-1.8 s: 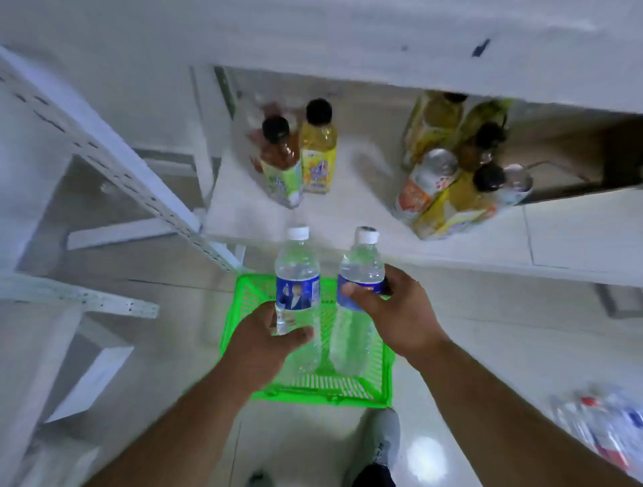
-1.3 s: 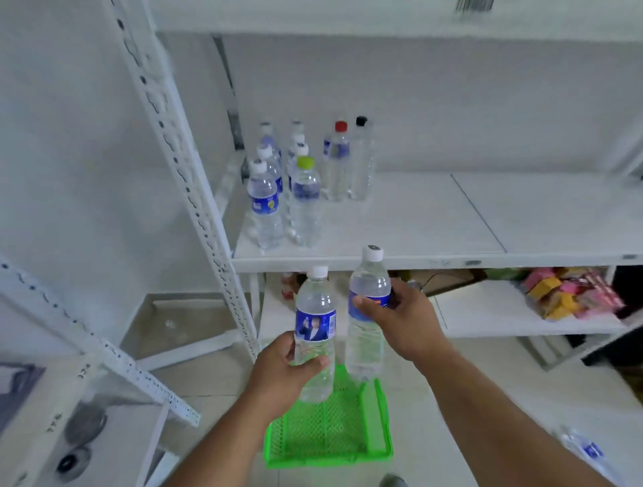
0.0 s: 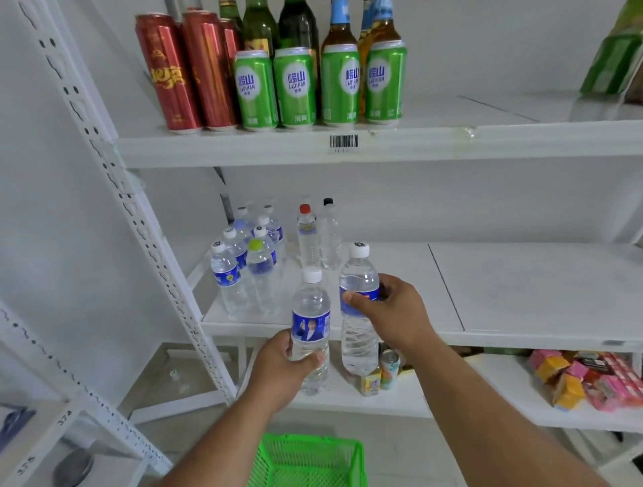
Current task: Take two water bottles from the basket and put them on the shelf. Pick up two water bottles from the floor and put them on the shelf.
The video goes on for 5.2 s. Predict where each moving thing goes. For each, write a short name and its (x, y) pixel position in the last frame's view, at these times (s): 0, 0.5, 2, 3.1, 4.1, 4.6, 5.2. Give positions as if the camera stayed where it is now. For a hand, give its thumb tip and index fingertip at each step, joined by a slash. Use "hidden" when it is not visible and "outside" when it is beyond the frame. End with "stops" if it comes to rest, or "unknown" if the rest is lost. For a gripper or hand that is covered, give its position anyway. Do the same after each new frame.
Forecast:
blue-label water bottle with white cap: (310, 331) (302, 289) (305, 247) stops
blue-label water bottle with marked cap: (360, 309) (344, 270) (329, 241) (333, 249) stops
left hand: (323, 355)/(315, 338) (309, 309)/(302, 295) (312, 261)/(303, 249) (350, 326)/(357, 303) outside outside outside
right hand: (348, 293)/(355, 283) (333, 260)/(340, 253) (322, 241)/(326, 230) (361, 322)/(386, 307) outside outside outside

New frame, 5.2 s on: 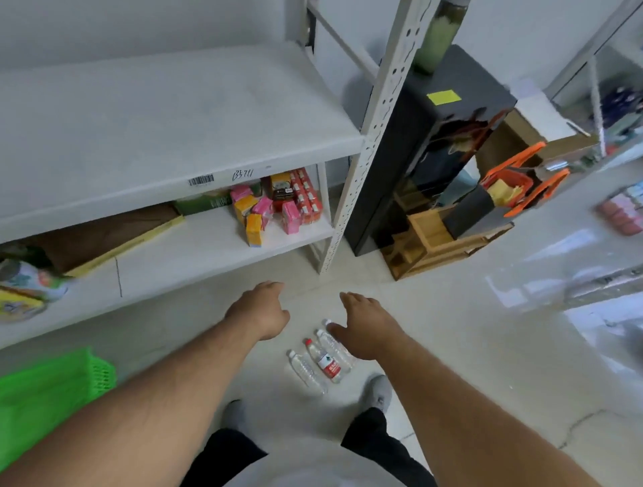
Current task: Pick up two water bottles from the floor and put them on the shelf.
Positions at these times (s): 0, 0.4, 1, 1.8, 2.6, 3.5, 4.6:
clear unlabeled water bottle: (306, 373) (306, 373) (306, 373) (304, 375) (268, 372) outside outside
red-label water bottle with red cap: (323, 360) (323, 360) (323, 360) (318, 367) (284, 341) outside outside
left hand: (287, 310)/(280, 280) (324, 339)/(300, 324) (311, 375)/(296, 372) (315, 376)/(302, 385) (285, 375)/(276, 378) outside outside
right hand: (327, 321)/(342, 292) (366, 320)/(368, 300) (324, 355)/(327, 348) (305, 360)/(312, 353) (271, 337)/(273, 331) unknown

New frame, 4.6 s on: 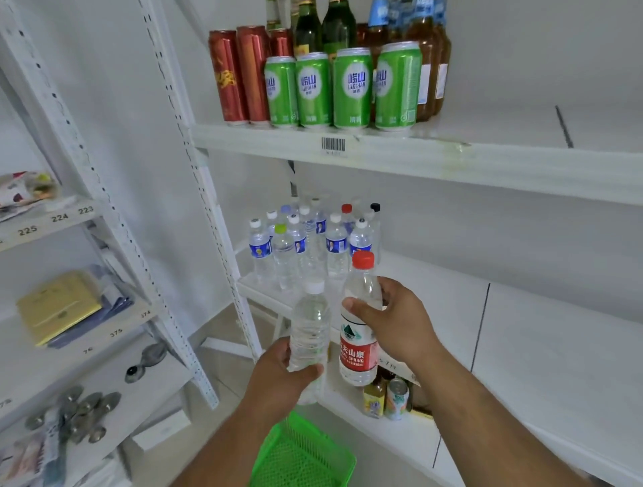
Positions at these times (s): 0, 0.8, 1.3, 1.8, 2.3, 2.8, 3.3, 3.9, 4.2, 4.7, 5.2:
clear unlabeled water bottle: (310, 339) (304, 260) (324, 256) stops
red-label water bottle with red cap: (360, 321) (333, 264) (343, 262) (350, 263) (349, 269) stops
left hand: (320, 368)/(311, 344) (309, 281)/(306, 269) (329, 275)/(327, 264) (331, 275)/(330, 260) (322, 283)/(316, 268) (320, 332)/(340, 315) outside outside outside outside outside
right hand: (347, 297)/(357, 286) (323, 249)/(329, 242) (332, 252)/(345, 240) (338, 254)/(355, 242) (334, 267)/(354, 261) (334, 342)/(368, 333) outside outside unknown

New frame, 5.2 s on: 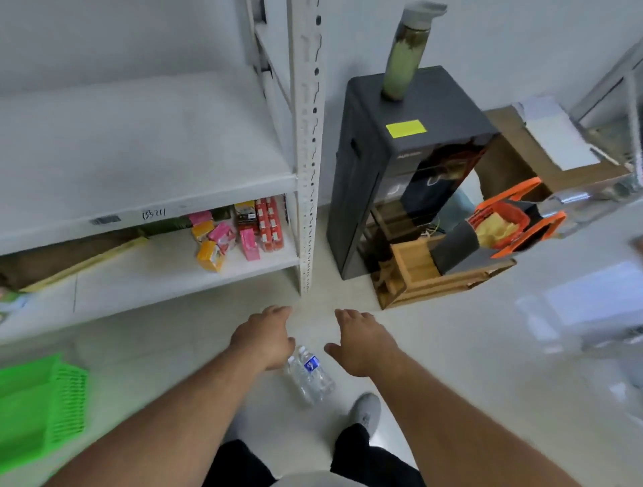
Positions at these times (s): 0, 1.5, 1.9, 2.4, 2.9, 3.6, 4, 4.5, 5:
clear unlabeled water bottle: (303, 381) (303, 381) (303, 379) (304, 379) (275, 374) outside outside outside outside
blue-label water bottle with white cap: (315, 370) (315, 370) (314, 369) (318, 367) (291, 349) outside outside outside outside
left hand: (294, 337)/(288, 304) (307, 388)/(290, 392) (313, 383)/(297, 388) (313, 381)/(307, 386) (285, 377)/(280, 381) outside outside outside outside
right hand: (325, 342)/(338, 312) (312, 366)/(320, 351) (308, 363)/(318, 355) (309, 364)/(317, 360) (284, 349)/(287, 340) outside unknown

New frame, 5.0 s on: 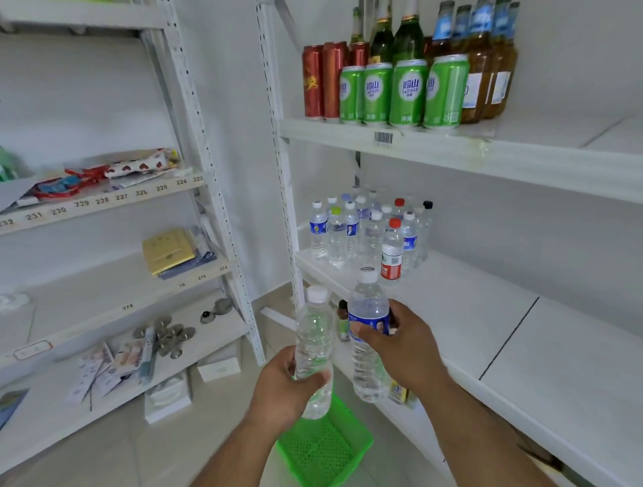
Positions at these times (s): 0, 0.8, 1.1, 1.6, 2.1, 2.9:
clear unlabeled water bottle: (314, 351) (303, 287) (319, 272) (335, 260) (349, 251) (360, 259)
blue-label water bottle with white cap: (369, 334) (335, 274) (348, 265) (345, 249) (361, 245) (371, 251)
left hand: (325, 378)/(316, 359) (303, 298)/(304, 284) (320, 283)/(321, 271) (329, 271)/(330, 261) (343, 259)/(345, 251) (356, 267)/(360, 254)
right hand: (358, 327)/(365, 310) (327, 268)/(340, 258) (341, 259)/(354, 249) (343, 245)/(355, 238) (356, 245)/(368, 240) (365, 250)/(383, 245)

